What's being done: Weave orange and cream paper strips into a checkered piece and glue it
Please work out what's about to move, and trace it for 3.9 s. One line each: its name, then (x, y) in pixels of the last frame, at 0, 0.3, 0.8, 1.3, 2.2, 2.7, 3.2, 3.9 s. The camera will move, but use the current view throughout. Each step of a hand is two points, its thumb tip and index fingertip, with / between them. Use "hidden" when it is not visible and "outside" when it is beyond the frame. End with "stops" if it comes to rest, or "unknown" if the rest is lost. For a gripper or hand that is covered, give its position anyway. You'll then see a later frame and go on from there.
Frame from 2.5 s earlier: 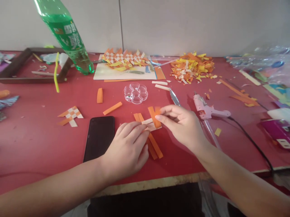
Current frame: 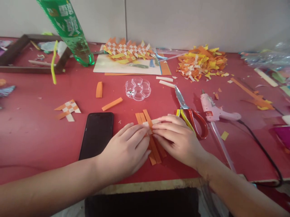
left hand: (148, 148)/(149, 138) (151, 151)/(150, 137) (150, 145)/(150, 139) (149, 145)/(150, 139) (144, 153)/(150, 139) (143, 152)/(149, 135) stops
right hand: (157, 133)/(150, 132) (156, 133)/(150, 132) (158, 129)/(152, 120) (158, 129)/(151, 119) (159, 128)/(152, 123) (158, 130)/(152, 121) (159, 130)/(152, 119) (162, 127)/(159, 116)

